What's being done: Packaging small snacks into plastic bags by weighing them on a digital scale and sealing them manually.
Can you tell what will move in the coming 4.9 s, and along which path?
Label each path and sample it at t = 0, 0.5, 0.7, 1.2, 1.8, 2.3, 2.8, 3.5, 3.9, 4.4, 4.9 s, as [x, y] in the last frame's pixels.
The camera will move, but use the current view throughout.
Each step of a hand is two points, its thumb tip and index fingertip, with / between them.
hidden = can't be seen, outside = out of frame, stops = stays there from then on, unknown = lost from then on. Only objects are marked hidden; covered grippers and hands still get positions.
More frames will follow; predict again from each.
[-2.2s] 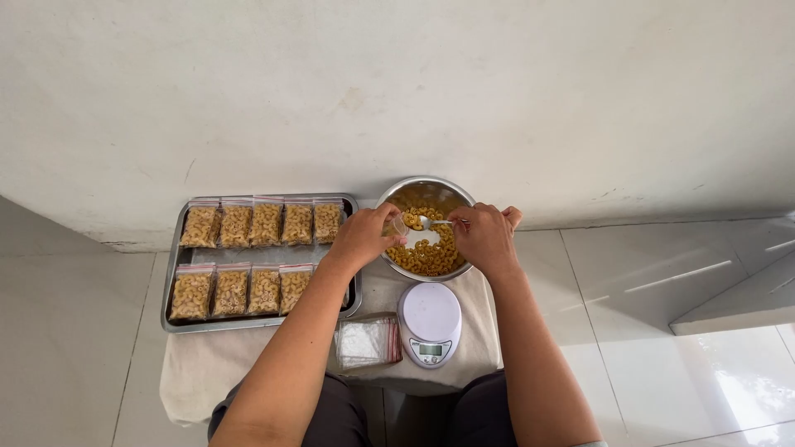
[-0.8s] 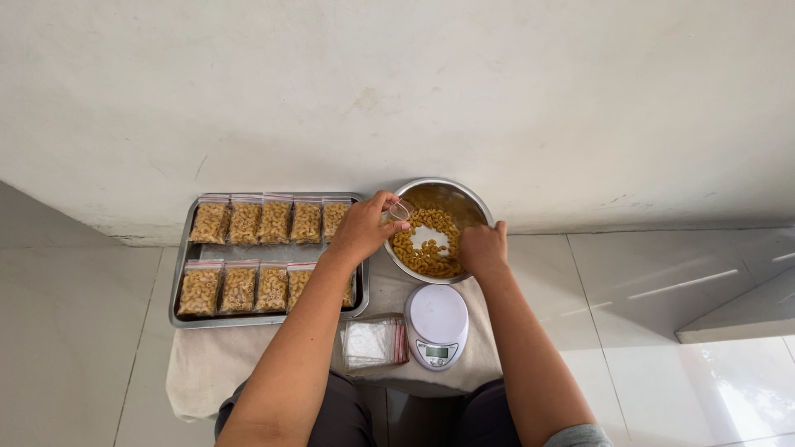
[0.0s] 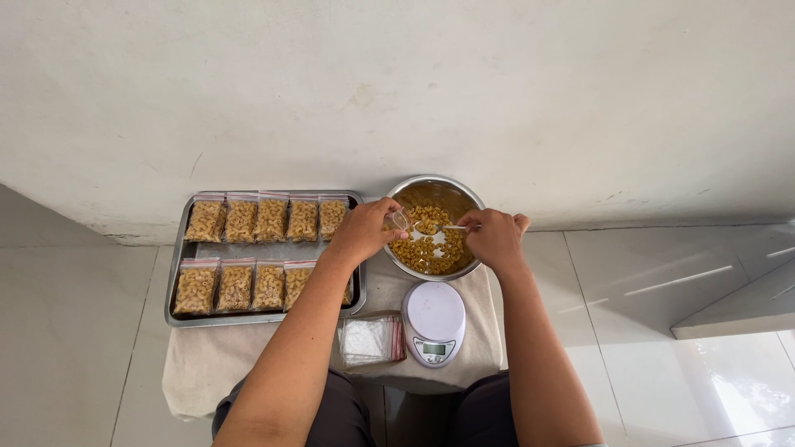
metal spoon: [450, 227] [442, 219] [441, 219] [442, 209] [432, 251] [438, 242] [449, 224] [440, 221] [439, 219] [457, 226] [430, 252]
small clear zip bag of snacks: [397, 222] [396, 225] [396, 225] [396, 224] [390, 217] [394, 223] [397, 227] [396, 228] [395, 228] [387, 212] [383, 208]
left hand: [405, 236]/[395, 212] [405, 239]/[396, 215] [405, 239]/[396, 215] [404, 235]/[395, 214] [400, 223]/[387, 208] [404, 238]/[394, 215] [405, 244]/[395, 219] [406, 244]/[396, 220] [405, 243]/[396, 219] [401, 214]/[386, 202] [395, 212]/[379, 199]
right hand: [474, 233]/[461, 229] [467, 225]/[457, 223] [466, 225]/[456, 224] [470, 217]/[457, 214] [442, 254]/[434, 254] [455, 245]/[444, 242] [475, 233]/[463, 227] [468, 229]/[457, 226] [467, 226]/[454, 223] [479, 236]/[471, 233] [446, 250]/[435, 253]

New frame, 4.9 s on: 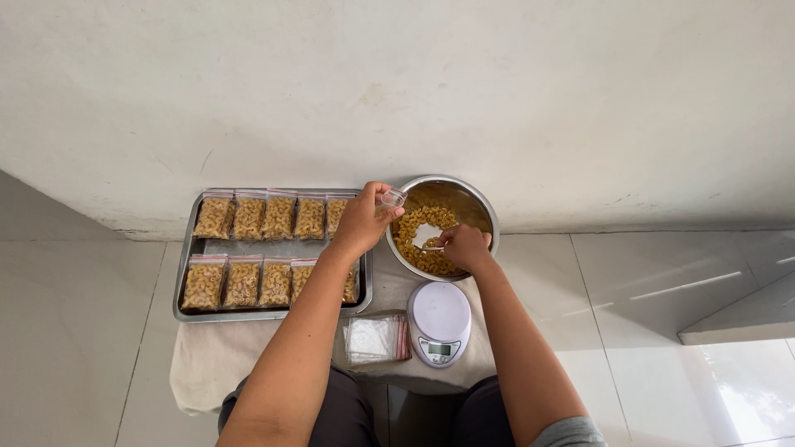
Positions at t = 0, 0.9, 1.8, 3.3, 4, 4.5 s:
metal spoon: [435, 248] [455, 221] [449, 218] [436, 249] [452, 216] [444, 214]
small clear zip bag of snacks: [390, 204] [403, 225] [403, 224] [390, 199] [403, 221] [401, 220]
left hand: [402, 208]/[386, 194] [410, 239]/[401, 217] [410, 241]/[402, 218] [400, 197]/[389, 184] [413, 233]/[399, 211] [412, 233]/[398, 213]
right hand: [451, 247]/[440, 250] [480, 228]/[468, 224] [473, 225]/[463, 222] [452, 249]/[441, 251] [476, 225]/[466, 220] [468, 221]/[458, 217]

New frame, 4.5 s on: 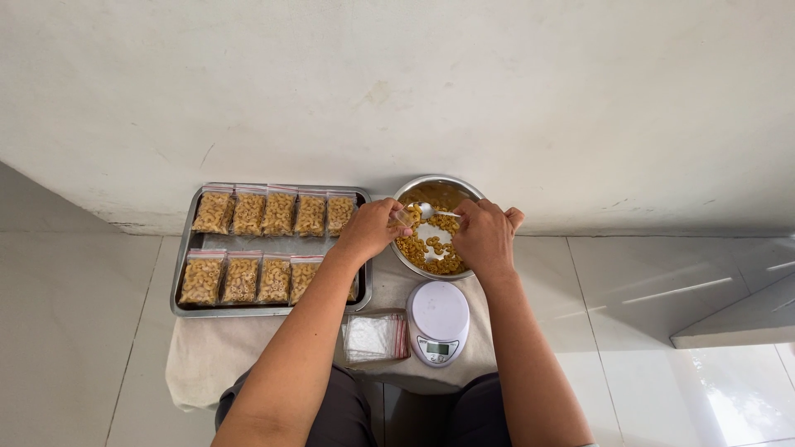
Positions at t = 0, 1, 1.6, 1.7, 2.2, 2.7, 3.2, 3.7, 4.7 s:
metal spoon: [443, 214] [482, 205] [521, 264] [524, 270] [484, 248] [433, 248] [461, 243] [467, 238] [467, 238]
small clear zip bag of snacks: [400, 220] [409, 212] [448, 272] [452, 280] [433, 259] [399, 223] [407, 230] [423, 230] [421, 235]
left hand: [411, 233]/[397, 212] [420, 214]/[411, 199] [460, 285]/[451, 261] [463, 293]/[455, 268] [451, 265]/[440, 243] [411, 224]/[401, 207] [418, 234]/[407, 214] [432, 237]/[423, 215] [430, 244]/[423, 220]
right hand: [467, 221]/[457, 217] [503, 212]/[490, 206] [531, 259]/[521, 257] [532, 263]/[522, 260] [497, 252]/[484, 243] [451, 251]/[441, 242] [474, 251]/[474, 228] [442, 324]/[464, 278] [441, 325]/[466, 277]

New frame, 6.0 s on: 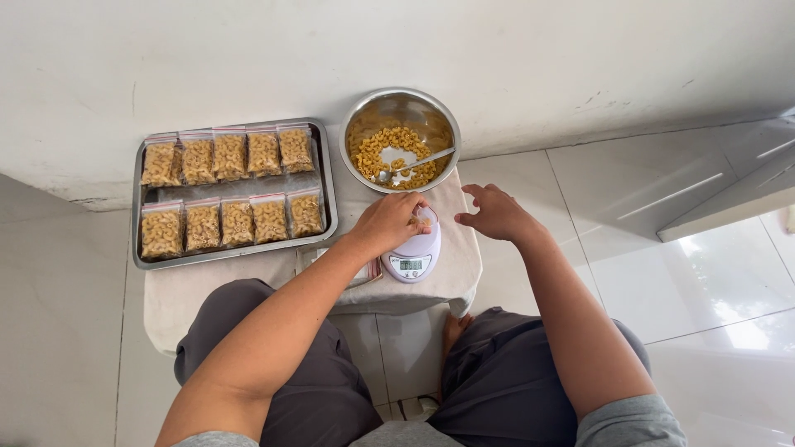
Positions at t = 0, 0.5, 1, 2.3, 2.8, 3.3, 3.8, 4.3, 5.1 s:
metal spoon: [416, 164] [416, 164] [416, 164] [416, 164] [404, 173] [438, 157] [482, 222] [459, 215] [470, 220]
small clear zip bag of snacks: [420, 220] [418, 224] [418, 227] [408, 232] [407, 237] [410, 232] [414, 229] stops
left hand: [430, 231]/[422, 208] [426, 233]/[419, 212] [426, 234]/[421, 212] [401, 221]/[396, 198] [404, 236]/[398, 215] [402, 241]/[398, 216] [419, 249]/[412, 211] [426, 240]/[416, 219] [427, 240]/[416, 218]
right hand: [460, 219]/[468, 192] [463, 218]/[468, 193] [465, 218]/[470, 195] [474, 199]/[475, 180] [419, 174]/[421, 165] [466, 164]/[464, 163] [504, 224]/[500, 226] [479, 218]/[473, 217] [491, 221]/[486, 222]

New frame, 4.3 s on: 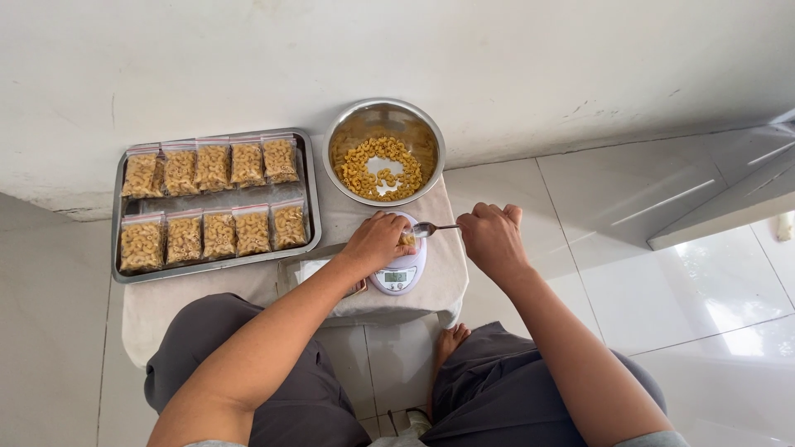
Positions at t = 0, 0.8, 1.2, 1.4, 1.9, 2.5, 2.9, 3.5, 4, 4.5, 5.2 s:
metal spoon: [445, 227] [458, 231] [469, 199] [452, 189] [426, 160] [419, 166] [400, 184] [383, 194] [363, 161] stops
small clear zip bag of snacks: [406, 236] [408, 237] [400, 237] [396, 240] [397, 242] [410, 242] [395, 252] [352, 168] [336, 143] [322, 125] [331, 129]
left hand: [416, 251]/[406, 229] [417, 250]/[406, 228] [400, 247]/[387, 220] [391, 245]/[378, 219] [394, 248]/[382, 221] [424, 268]/[412, 226] [406, 254]/[396, 244] [342, 154]/[358, 138] [311, 123]/[331, 103] [321, 122]/[319, 111] [332, 128]/[325, 112]
right hand: [467, 228]/[462, 227] [480, 232]/[475, 233] [496, 201]/[490, 202] [480, 192]/[474, 192] [456, 163]/[449, 163] [446, 169]/[436, 166] [425, 186]/[413, 182] [406, 178]/[397, 179] [334, 161]/[339, 151] [328, 150]/[332, 141] [335, 136]/[340, 128]

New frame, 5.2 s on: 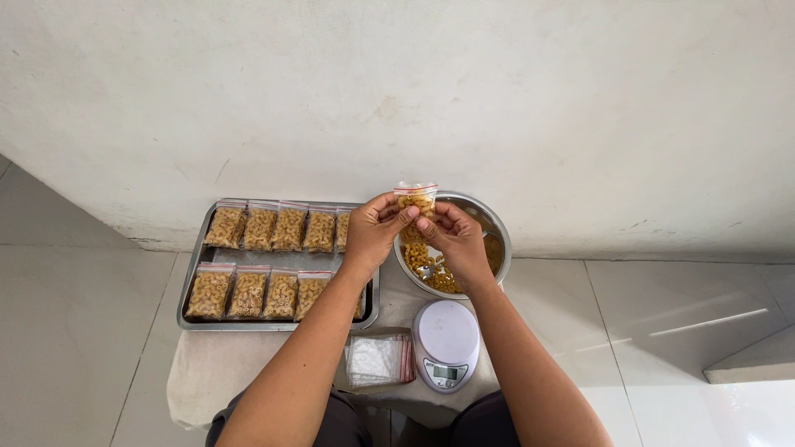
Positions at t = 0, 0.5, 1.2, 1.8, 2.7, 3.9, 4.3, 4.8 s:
left hand: [416, 210]/[409, 193] [420, 207]/[415, 195] [421, 207]/[418, 201] [423, 208]/[419, 203] [421, 209]/[422, 212] [399, 200]/[408, 200] [423, 212]/[413, 200] [410, 214]/[399, 201]
right hand: [418, 218]/[421, 209] [420, 215]/[421, 207] [431, 207]/[426, 203] [430, 208]/[423, 206] [436, 206]/[429, 209] [435, 203]/[427, 201] [414, 224]/[417, 224] [403, 234]/[412, 222]

